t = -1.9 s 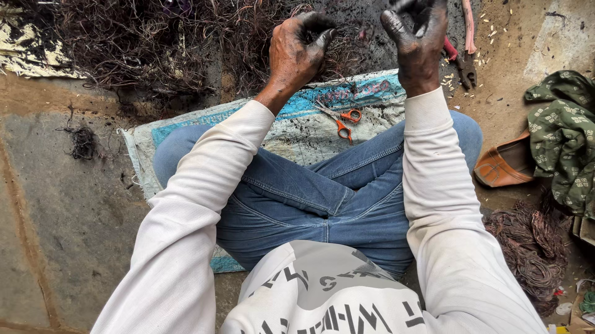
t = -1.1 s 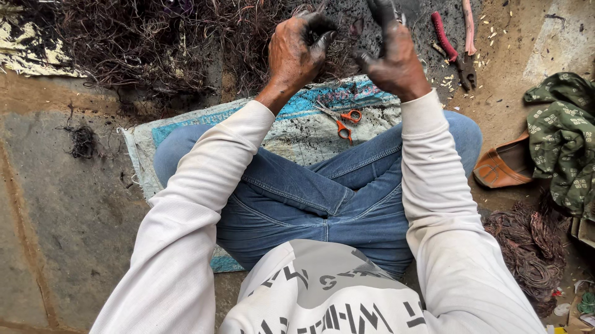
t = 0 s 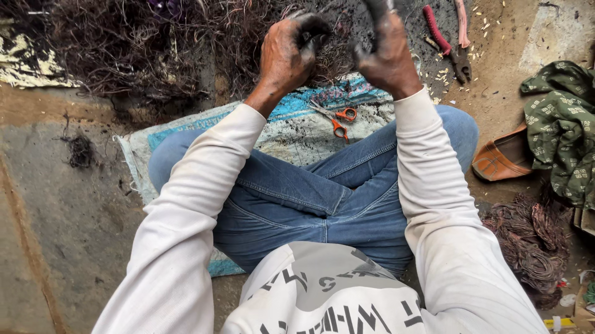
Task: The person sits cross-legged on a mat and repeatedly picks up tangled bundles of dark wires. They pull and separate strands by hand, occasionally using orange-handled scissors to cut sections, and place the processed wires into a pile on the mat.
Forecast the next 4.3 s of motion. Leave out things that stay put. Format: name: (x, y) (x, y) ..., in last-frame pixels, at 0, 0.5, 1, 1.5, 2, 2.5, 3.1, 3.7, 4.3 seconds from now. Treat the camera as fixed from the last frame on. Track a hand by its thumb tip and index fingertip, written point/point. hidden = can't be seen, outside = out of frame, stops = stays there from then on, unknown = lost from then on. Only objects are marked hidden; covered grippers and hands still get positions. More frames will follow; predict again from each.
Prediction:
tangled bundle of dark wires: (327, 54) (331, 55) (328, 55) (330, 56) (328, 60) (321, 52) (310, 39) (315, 26) (315, 25)
left hand: (324, 35)/(328, 31) (328, 35)/(328, 27) (329, 38)/(327, 32) (326, 33)/(324, 25) (324, 36)/(328, 24) (325, 38)/(314, 1) (308, 51)/(304, 27) (303, 11)/outside (328, 41)/outside
right hand: (358, 35)/outside (338, 35)/(341, 28) (374, 4)/outside (351, 48)/outside (353, 34)/(352, 20) (412, 0)/outside outside (326, 41)/(329, 27) (325, 49)/(315, 19)

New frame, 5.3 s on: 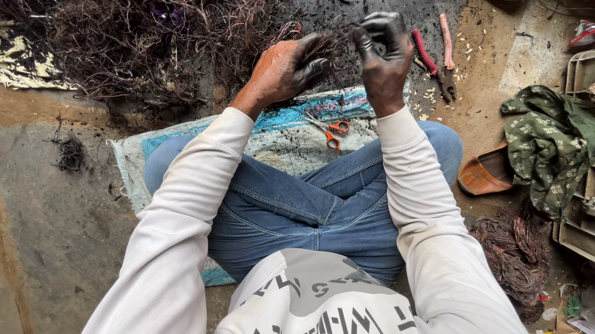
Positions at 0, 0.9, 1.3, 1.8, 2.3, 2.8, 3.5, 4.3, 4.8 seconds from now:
tangled bundle of dark wires: (325, 54) (317, 57) (318, 60) (321, 64) (323, 69) (320, 70) (320, 73) (319, 77) (318, 79)
left hand: (327, 64)/(326, 40) (308, 55)/(320, 31) (319, 63)/(324, 40) (323, 61)/(324, 41) (329, 51)/(330, 42) (329, 52)/(328, 51) (328, 50)/(325, 50) (327, 54)/(327, 51) (329, 56)/(329, 55)
right hand: (357, 31)/(362, 30) (340, 56)/(366, 4) (357, 39)/(361, 11) (341, 51)/(348, 40) (340, 55)/(347, 43) (341, 47)/(352, 40) (339, 50)/(348, 40) (371, 33)/(361, 22) (356, 37)/(358, 30)

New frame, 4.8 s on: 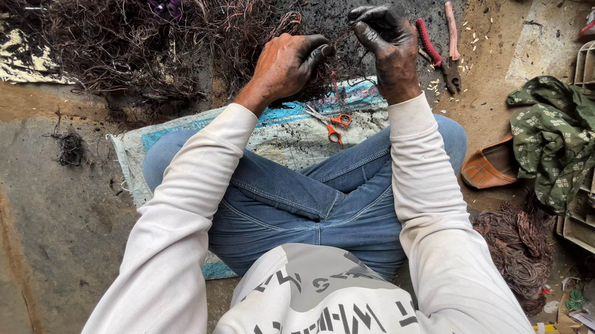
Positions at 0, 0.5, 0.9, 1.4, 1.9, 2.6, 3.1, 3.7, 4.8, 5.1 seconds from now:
tangled bundle of dark wires: (319, 72) (318, 76) (319, 76) (320, 77) (318, 76) (317, 74) (312, 63) (310, 53) (300, 33) (303, 35)
left hand: (330, 48)/(330, 47) (327, 52)/(328, 56) (332, 53)/(331, 47) (331, 56)/(332, 49) (326, 57)/(329, 52) (328, 51)/(329, 45) (316, 39)/(321, 44) (313, 38)/(297, 4) (300, 33)/outside (310, 32)/outside
right hand: (358, 27)/(360, 20) (374, 10)/(372, 20) (333, 56)/(336, 34) (335, 53)/(338, 41) (336, 44)/(344, 40) (332, 48)/(330, 41) (364, 22)/(357, 11) (346, 42)/(344, 33) (365, 25)/(361, 12) (337, 44)/(346, 17)

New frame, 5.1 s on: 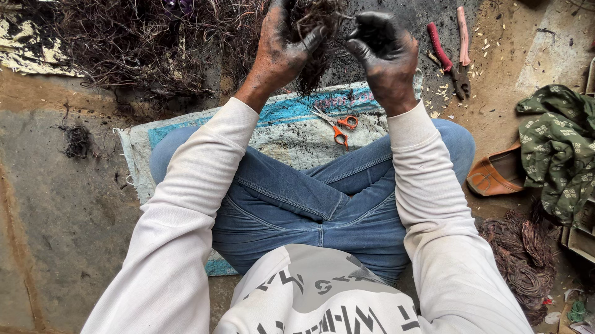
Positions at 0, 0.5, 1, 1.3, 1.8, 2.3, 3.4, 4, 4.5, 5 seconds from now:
tangled bundle of dark wires: (314, 35) (314, 39) (323, 54) (324, 54) (325, 53) (327, 57) (353, 34) (352, 44) (344, 38) (333, 38)
left hand: (321, 33)/outside (326, 34)/outside (337, 53)/(346, 31) (330, 47)/(346, 9) (329, 50)/(341, 9) (334, 60)/(317, 1) (333, 80)/(312, 4) (323, 83)/(347, 25) (343, 76)/outside (339, 72)/(324, 2)
right hand: (348, 45)/(358, 19) (358, 37)/(358, 37) (365, 38)/(363, 23) (364, 36)/(373, 13) (380, 20)/(376, 12) (342, 62)/(350, 23) (372, 46)/(364, 5) (347, 60)/(334, 54) (343, 53)/(354, 19) (366, 24)/(367, 9)

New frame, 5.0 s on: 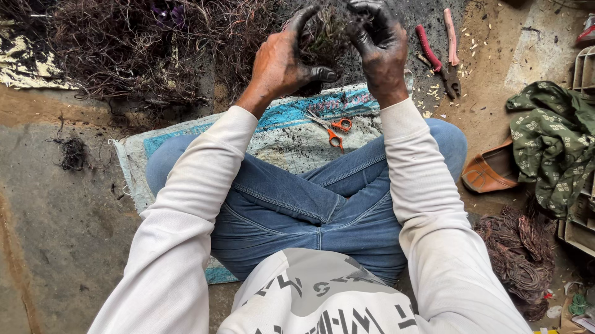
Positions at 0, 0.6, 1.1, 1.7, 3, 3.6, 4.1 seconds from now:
tangled bundle of dark wires: (322, 43) (320, 50) (309, 58) (306, 64) (308, 72) (306, 72) (306, 77)
left hand: (329, 75)/(311, 8) (325, 65)/(310, 19) (317, 54)/(302, 6) (320, 57)/(308, 18) (322, 65)/(316, 33) (318, 66)/(324, 28) (321, 75)/(324, 35)
right hand: (352, 29)/(353, 14) (373, 20)/(375, 8) (373, 22)/(368, 21) (343, 35)/(354, 21) (353, 34)/(365, 13) (353, 32)/(368, 9) (344, 33)/(364, 17)

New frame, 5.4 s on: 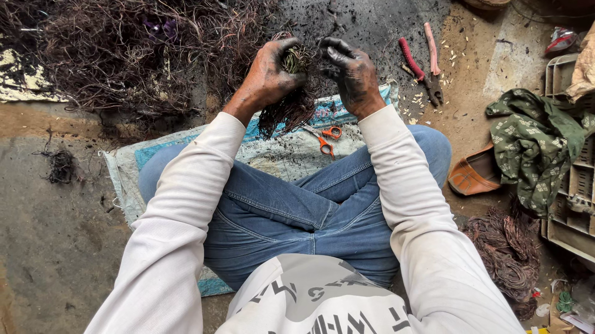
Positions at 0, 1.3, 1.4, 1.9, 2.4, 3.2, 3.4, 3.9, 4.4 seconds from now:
tangled bundle of dark wires: (291, 82) (291, 90) (292, 90) (290, 89) (294, 88) (297, 92) (294, 106) (292, 93) (297, 101)
left hand: (305, 79)/(306, 50) (307, 88)/(306, 50) (308, 89)/(310, 52) (303, 85)/(300, 49) (307, 86)/(309, 61) (310, 92)/(312, 57) (310, 104)/(315, 70) (305, 85)/(307, 59) (310, 97)/(315, 66)
right hand: (334, 51)/(325, 43) (343, 46)/(345, 40) (341, 45)/(341, 40) (382, 19)/(369, 31) (323, 61)/(318, 56) (328, 52)/(330, 46) (362, 33)/(357, 31) (326, 58)/(321, 59) (332, 61)/(333, 54)

